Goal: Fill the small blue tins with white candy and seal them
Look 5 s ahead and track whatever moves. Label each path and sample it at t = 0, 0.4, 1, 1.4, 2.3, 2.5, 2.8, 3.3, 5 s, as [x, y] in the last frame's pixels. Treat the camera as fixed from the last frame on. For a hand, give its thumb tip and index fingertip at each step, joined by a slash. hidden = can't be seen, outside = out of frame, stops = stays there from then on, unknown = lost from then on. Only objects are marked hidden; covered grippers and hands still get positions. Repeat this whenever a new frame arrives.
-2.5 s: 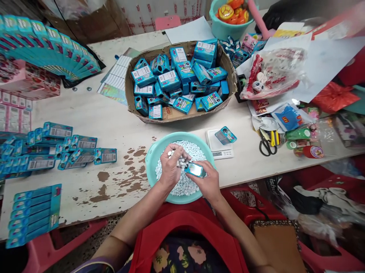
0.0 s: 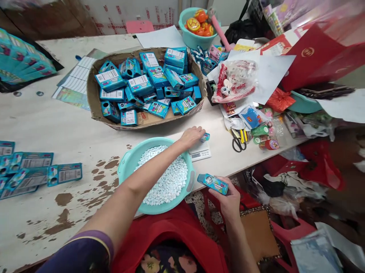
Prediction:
small blue candy tin: [204, 136] [79, 168] [77, 184] stops
small blue candy tin: [213, 184] [217, 162] [198, 139] [198, 139] [192, 139] [156, 161] [90, 166] [86, 171] hidden
small blue candy tin: [174, 78] [174, 78] [174, 78] [174, 78] [174, 78] [174, 78] [174, 78] [171, 76] outside
left hand: [199, 137]/[203, 134] [87, 167]/[71, 168] [151, 164]/[151, 158] [169, 166]/[169, 165] [164, 162]/[166, 150] [146, 165]/[150, 153] [94, 168]/[81, 164] [85, 174]/[72, 171] unknown
right hand: [210, 188]/[215, 178] [215, 164]/[221, 157] [214, 150]/[219, 144] [222, 170]/[224, 167] [185, 144]/[190, 135] [155, 168]/[155, 151] [174, 115]/[179, 106] [167, 82]/[173, 76] outside

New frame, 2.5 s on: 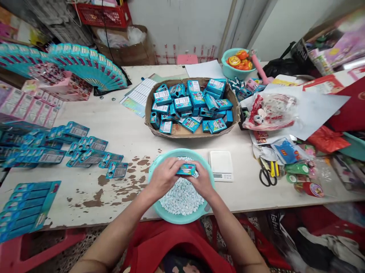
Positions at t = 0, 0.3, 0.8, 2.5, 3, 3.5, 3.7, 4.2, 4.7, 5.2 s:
small blue candy tin: [186, 169] [133, 158] [127, 162] hidden hidden hidden [126, 164] stops
small blue candy tin: [210, 102] [210, 102] [210, 99] outside outside [289, 269] [255, 232] [232, 198] [223, 192] [239, 212]
left hand: [179, 171]/[184, 161] [135, 161]/[128, 156] [126, 164]/[119, 159] unknown
right hand: [186, 175]/[189, 161] [209, 133]/[214, 126] [205, 104]/[212, 99] unknown

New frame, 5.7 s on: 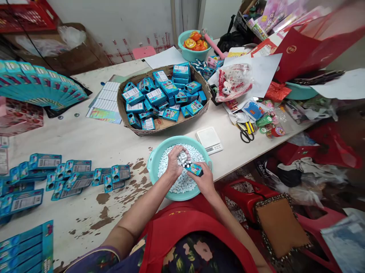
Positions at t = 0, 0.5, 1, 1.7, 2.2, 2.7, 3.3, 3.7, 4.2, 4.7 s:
small blue candy tin: [194, 169] [192, 167] [191, 165] [190, 163] [201, 167] [202, 169] [192, 169] [191, 167] stops
left hand: [184, 147]/[185, 150] [184, 146]/[184, 150] [182, 144]/[182, 148] [183, 144]/[185, 149] [184, 148]/[183, 149] [188, 165]/[186, 164] [183, 148]/[182, 150] [183, 146]/[182, 151] [184, 144]/[184, 150] [178, 143]/[181, 152]
right hand: [189, 172]/[193, 164] [188, 170]/[190, 162] [186, 169]/[189, 160] [186, 167]/[189, 159] [195, 171]/[199, 162] [198, 174]/[202, 164] [186, 173]/[190, 164] [185, 172]/[189, 162] stops

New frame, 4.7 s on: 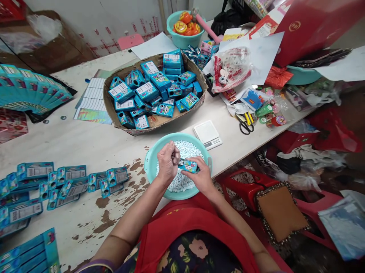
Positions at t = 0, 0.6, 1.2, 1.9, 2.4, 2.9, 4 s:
small blue candy tin: [117, 176] [117, 176] [117, 176] [117, 176] [117, 176] [117, 176] [130, 153]
small blue candy tin: [188, 165] [188, 163] [193, 160] [215, 132] [211, 128] [211, 128] hidden
small blue candy tin: [164, 110] [164, 110] [164, 110] [168, 106] [166, 108] hidden [229, 157]
left hand: [173, 142]/[177, 152] [179, 145]/[178, 146] [177, 148]/[178, 150] [173, 112]/[163, 105] [166, 111]/[158, 106] unknown
right hand: [182, 170]/[185, 159] [182, 168]/[186, 158] [189, 164]/[193, 153] [210, 135]/[215, 129] [226, 139]/[232, 135] [227, 154]/[229, 151] [236, 160]/[234, 157]

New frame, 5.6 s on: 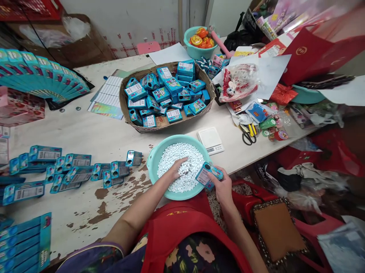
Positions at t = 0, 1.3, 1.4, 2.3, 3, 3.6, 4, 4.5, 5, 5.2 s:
small blue candy tin: [209, 175] [194, 169] [193, 170] [192, 168] [203, 174] [189, 171] [190, 171] [190, 170] [191, 168] [193, 168]
left hand: [188, 157]/[189, 160] [189, 149]/[187, 150] [189, 148]/[187, 150] [189, 148]/[191, 153] [194, 168]/[193, 164] [181, 151]/[180, 153] [181, 148]/[181, 153] [181, 146]/[180, 158] [182, 146]/[184, 156] [183, 146]/[184, 156]
right hand: [209, 173]/[212, 168] [190, 171]/[191, 164] [190, 171]/[192, 164] [188, 170]/[191, 163] [198, 176]/[203, 166] [185, 173]/[188, 165] [185, 173]/[188, 164] [185, 173]/[188, 164] stops

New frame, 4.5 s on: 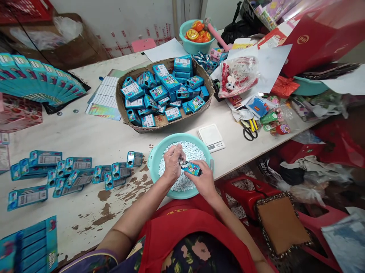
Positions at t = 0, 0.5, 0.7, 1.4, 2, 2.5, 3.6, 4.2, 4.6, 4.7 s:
small blue candy tin: [191, 168] [192, 167] [194, 167] [197, 161] [216, 134] [215, 129] stops
small blue candy tin: [173, 114] [173, 114] [173, 114] [173, 114] [173, 111] [171, 111] [219, 176] [228, 171] [220, 163] [222, 167]
left hand: [181, 145]/[181, 157] [182, 145]/[184, 155] [183, 144]/[184, 155] [175, 141]/[177, 149] [169, 116]/[169, 110] [171, 114]/[168, 106] [194, 162]/[191, 161] [181, 153]/[185, 154] [181, 150]/[186, 152] [182, 150]/[185, 152]
right hand: [187, 171]/[189, 162] [187, 170]/[190, 160] [189, 170]/[192, 161] [193, 166]/[197, 156] [211, 136]/[215, 131] [224, 132]/[230, 127] [220, 180]/[222, 172] [226, 174]/[229, 169] [217, 166]/[223, 160] [220, 167]/[226, 164]

